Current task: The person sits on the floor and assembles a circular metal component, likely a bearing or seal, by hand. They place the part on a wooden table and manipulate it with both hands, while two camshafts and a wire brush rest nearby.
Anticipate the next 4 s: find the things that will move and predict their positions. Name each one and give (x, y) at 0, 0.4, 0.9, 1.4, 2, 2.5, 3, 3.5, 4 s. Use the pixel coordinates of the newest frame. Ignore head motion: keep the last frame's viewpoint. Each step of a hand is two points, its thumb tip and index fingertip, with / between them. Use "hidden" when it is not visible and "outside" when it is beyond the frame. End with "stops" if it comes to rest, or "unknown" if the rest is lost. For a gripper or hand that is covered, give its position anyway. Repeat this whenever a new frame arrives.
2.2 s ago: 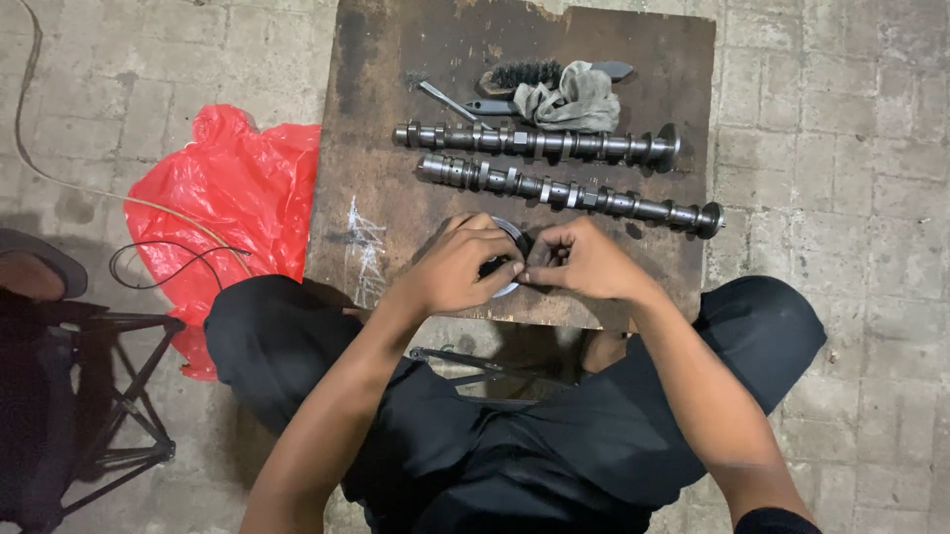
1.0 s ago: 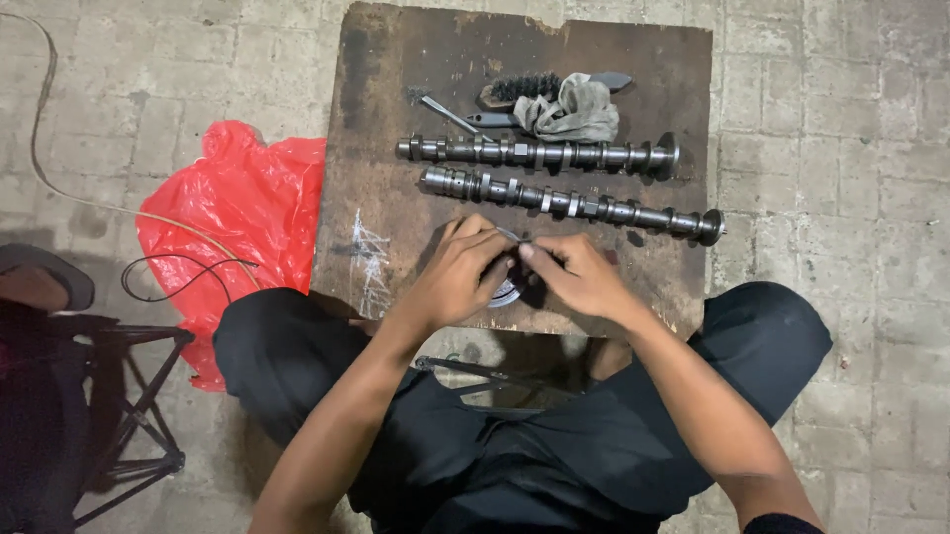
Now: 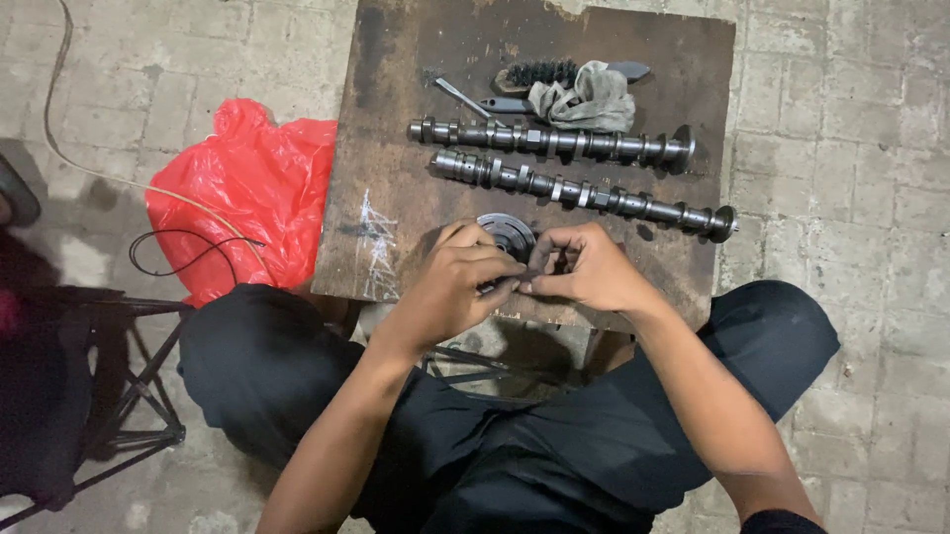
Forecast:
small dark sandpaper piece: (525, 276) (527, 252) (538, 244) (542, 248) (541, 249) (538, 263) stops
left hand: (514, 283)/(518, 277) (516, 265)/(521, 264) (532, 243)/(535, 248) (537, 297)/(524, 211) (525, 289)/(521, 218) (525, 298)/(519, 220) stops
right hand: (532, 289)/(535, 275) (533, 275)/(531, 251) (539, 244)/(544, 236) (546, 258)/(547, 256) (546, 263)/(545, 261) (546, 276)/(540, 272) stops

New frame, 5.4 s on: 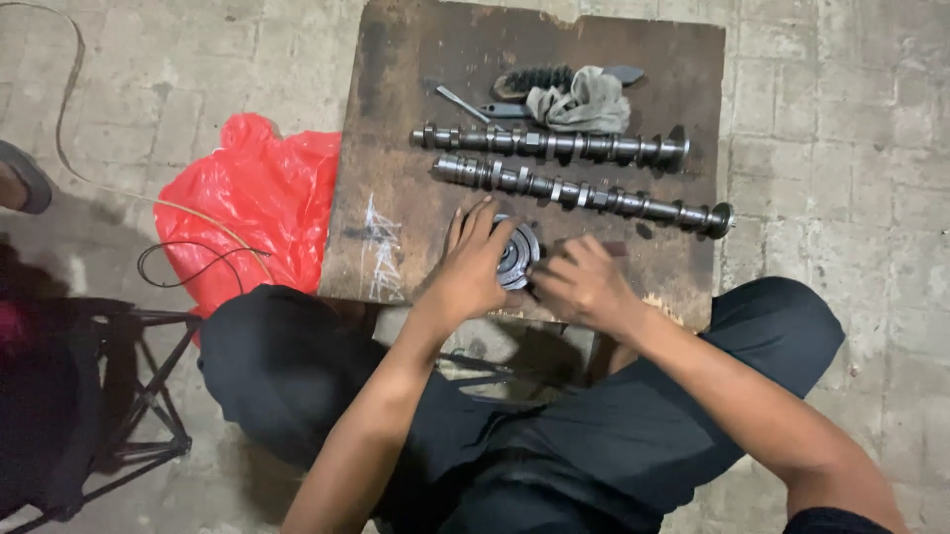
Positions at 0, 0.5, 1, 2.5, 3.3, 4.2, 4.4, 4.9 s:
right hand: (535, 283)/(540, 280) (539, 282)/(537, 281) (538, 287)/(538, 280) (539, 283)/(552, 284) (535, 283)/(544, 284) (549, 259)/(545, 261) (542, 266)/(543, 264) (548, 260)/(544, 261)

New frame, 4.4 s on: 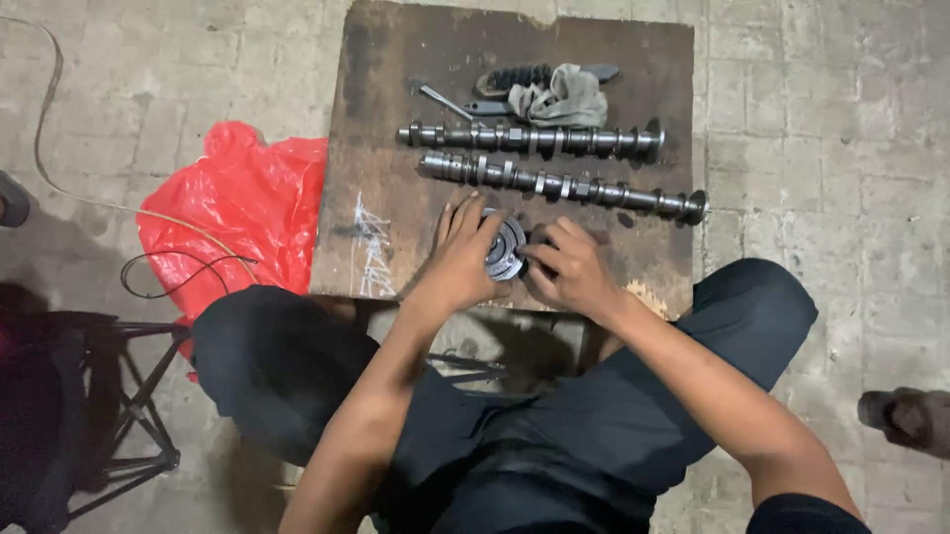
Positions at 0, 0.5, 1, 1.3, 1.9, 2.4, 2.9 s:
left hand: (510, 289)/(505, 210) (515, 279)/(494, 208) (515, 272)/(481, 212) (512, 272)/(481, 217) (513, 276)/(480, 223) (515, 281)/(481, 229) (522, 275)/(485, 217)

